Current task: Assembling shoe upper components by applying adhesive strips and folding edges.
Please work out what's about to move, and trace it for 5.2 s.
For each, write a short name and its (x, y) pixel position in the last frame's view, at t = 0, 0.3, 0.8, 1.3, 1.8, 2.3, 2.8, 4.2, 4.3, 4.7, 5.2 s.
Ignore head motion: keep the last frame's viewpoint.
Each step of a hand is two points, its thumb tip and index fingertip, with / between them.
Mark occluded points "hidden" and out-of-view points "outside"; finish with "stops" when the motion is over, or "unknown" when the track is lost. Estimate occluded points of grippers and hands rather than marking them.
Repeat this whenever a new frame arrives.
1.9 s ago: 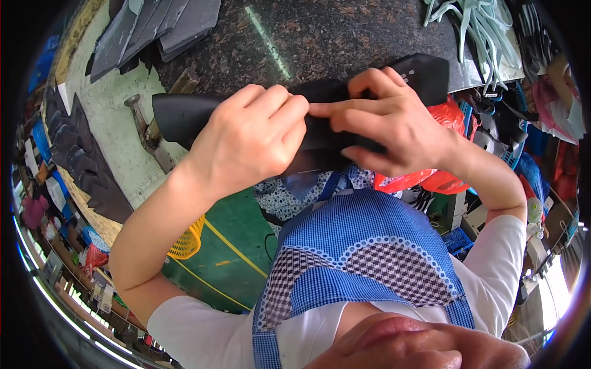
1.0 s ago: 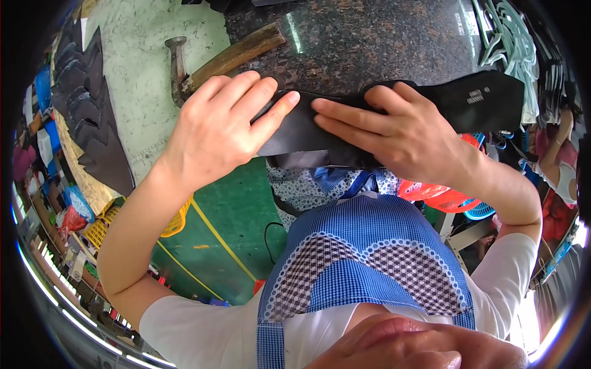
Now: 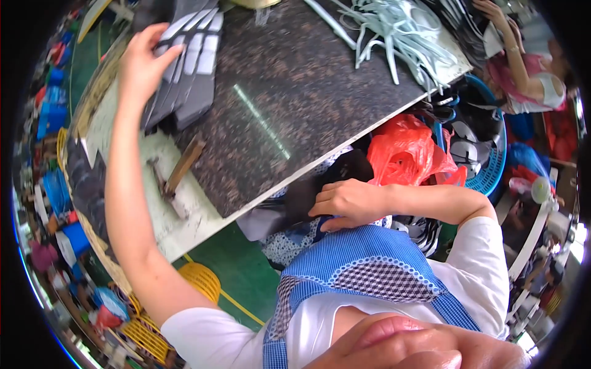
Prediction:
black and gray shoe upper: (171, 55) (113, 31) (284, 137) (284, 137) (284, 137) (284, 137) (284, 137) (280, 146) (281, 144) (279, 138) (278, 134)
bunch of pale blue strips: (397, 28) (397, 28) (397, 28) (413, 31) (432, 33) (419, 42) (401, 41) stops
pale blue strip: hidden hidden hidden outside (455, 26) (459, 70) (456, 120) (281, 156) (286, 146) (277, 145) (256, 159)
left hand: (176, 36)/(170, 21) (86, 71)/(82, 58) (317, 179)/(315, 139) (411, 12)/(405, 2) (445, 11)/outside (392, 37)/(397, 11) (252, 210)/(253, 197) (306, 203)/(291, 161) (307, 189)/(303, 152) (297, 172)/(298, 141) (330, 160)/(313, 114)
right hand: (330, 227)/(320, 212) (401, 56)/(394, 47) outside outside unknown

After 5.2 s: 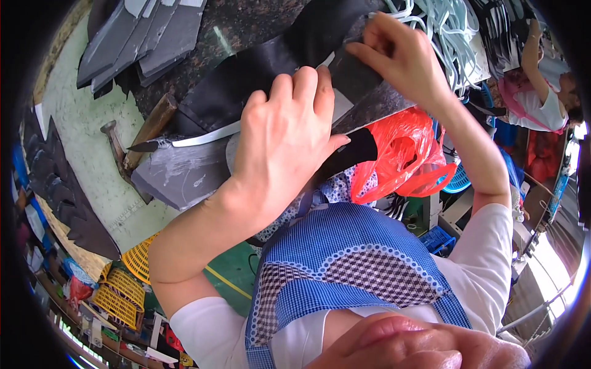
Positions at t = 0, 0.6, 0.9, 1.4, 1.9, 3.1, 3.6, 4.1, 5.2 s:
black and gray shoe upper: (268, 97) (272, 118) (276, 126) (278, 113) (274, 117) (260, 142) (256, 140) (258, 147) (279, 138)
pale blue strip: (235, 127) (199, 168) (226, 168) (270, 117) (269, 118) (230, 149) (226, 144) hidden hidden
left hand: (328, 136)/(319, 78) (309, 136)/(305, 134) (322, 137)/(316, 130) (268, 126)/(249, 102) (255, 129)/(241, 112) (219, 165)/(210, 162) (211, 155)/(195, 147) (213, 178)/(202, 151) (267, 201)/(272, 155)
right hand: (353, 59)/(370, 54) (358, 23)/(352, 43) (354, 45)/(351, 31) (326, 94)/(311, 80) (322, 84)/(311, 78) (248, 130)/(249, 117) (261, 131)/(246, 119) (291, 143)/(244, 133) (337, 149)/(310, 142)

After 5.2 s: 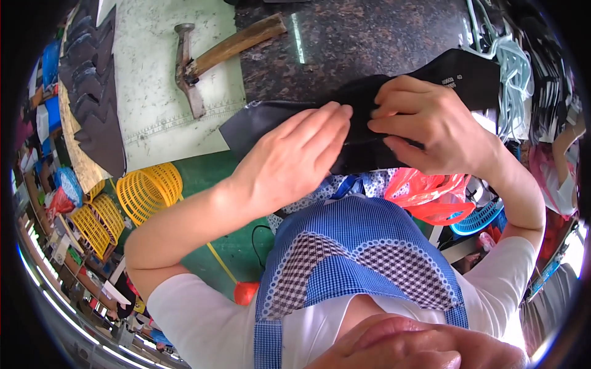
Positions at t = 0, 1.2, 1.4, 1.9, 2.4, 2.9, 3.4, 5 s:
black and gray shoe upper: (360, 111) (345, 117) (345, 119) (335, 124) (374, 105) (340, 155) (354, 159) (354, 159)
left hand: (313, 168)/(342, 124) (278, 110)/(284, 81) (272, 113)/(286, 93) (238, 135)/(270, 110) (333, 158)/(372, 116) outside unknown
right hand: (401, 143)/(383, 126) (323, 121)/(317, 92) (342, 137)/(322, 104) (372, 151)/(360, 130) (404, 115)/(388, 94) (363, 184)/(359, 175) (490, 100)/(489, 87) (538, 38)/(527, 23)

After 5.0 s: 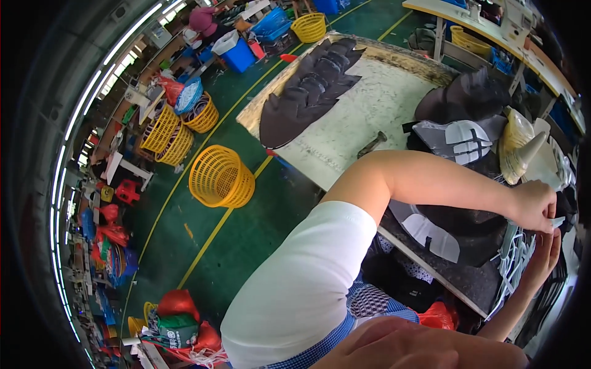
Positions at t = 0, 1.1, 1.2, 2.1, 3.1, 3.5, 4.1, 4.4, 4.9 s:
black and gray shoe upper: (443, 226) (443, 226) (443, 226) (430, 228) (423, 226) (426, 224) (432, 220) (431, 218) (445, 237)
pale blue strip: (557, 222) (539, 230) (545, 230) (492, 276) (419, 235) (429, 235) (425, 227) (406, 214) hidden
left hand: (546, 235)/(545, 220) (532, 234)/(543, 216) (521, 244)/(546, 219) (376, 233)/(383, 232) (375, 247)/(398, 237) (401, 263)/(426, 245) (420, 257)/(446, 240) (428, 270)/(450, 243) (437, 245)/(436, 244)
right hand: (552, 232)/(550, 223) (531, 243)/(537, 224) (533, 242)/(526, 226) (528, 229)/(518, 218) (440, 243)/(445, 249) (461, 239)/(474, 239) (467, 244)/(470, 245) (474, 252)/(486, 245) (496, 237)/(482, 246)

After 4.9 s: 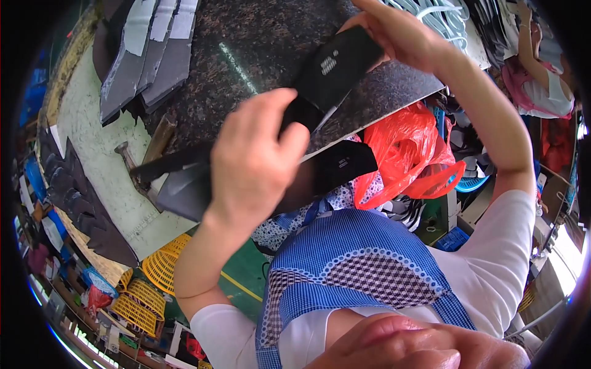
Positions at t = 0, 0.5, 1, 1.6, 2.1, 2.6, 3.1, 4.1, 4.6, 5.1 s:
black and gray shoe upper: (282, 125) (266, 141) (253, 139) (261, 149) (253, 159) (293, 184) (301, 186) stops
black and gray shoe upper: hidden hidden hidden hidden hidden (152, 18) outside (251, 136) stops
bunch of pale blue strips: (434, 14) (434, 14) (434, 14) (434, 14) (434, 14) (434, 14) (434, 14) (417, 9) (430, 18) (412, 14)
pale blue strip: hidden hidden hidden hidden hidden hidden hidden (508, 34) outside outside
left hand: (291, 130)/(288, 133) (305, 135)/(302, 135) (229, 154)/(226, 135) (198, 180)/(203, 164) (205, 218)/(199, 180) (171, 3)/outside (145, 71)/(145, 59) (394, 2)/outside (457, 14)/outside (417, 4)/outside
right hand: (348, 19)/(343, 44) (346, 107)/(316, 88) (303, 104)/(294, 98) (279, 152)/(239, 144) (310, 156)/(275, 148) (322, 201)/(320, 193) outside unknown

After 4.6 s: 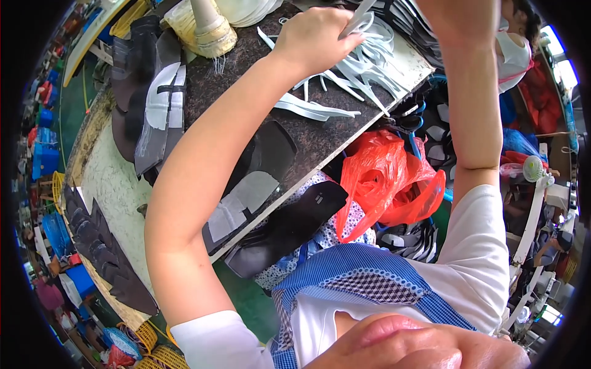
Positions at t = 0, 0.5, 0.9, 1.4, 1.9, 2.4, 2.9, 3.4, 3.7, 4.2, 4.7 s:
black and gray shoe upper: (238, 189) (238, 189) (238, 189) (238, 189) (238, 189) (233, 187) (229, 189) (255, 183) stops
bunch of pale blue strips: (360, 55) (349, 58) (337, 58) (317, 66) (304, 78) stops
pale blue strip: (362, 11) (365, 12) (369, 22) (374, 35) (397, 125) (245, 197) (260, 175) (238, 216) (246, 206) (230, 217) (246, 197)
left hand: (366, 43)/(346, 33) (340, 50)/(316, 37) (368, 18)/(366, 15) outside (243, 254)/(255, 251) (213, 239)/(207, 230) (201, 232)/(200, 221) (255, 249)/(242, 236) (254, 247)/(239, 235) (223, 226)/(220, 220) (256, 257)/(238, 226)

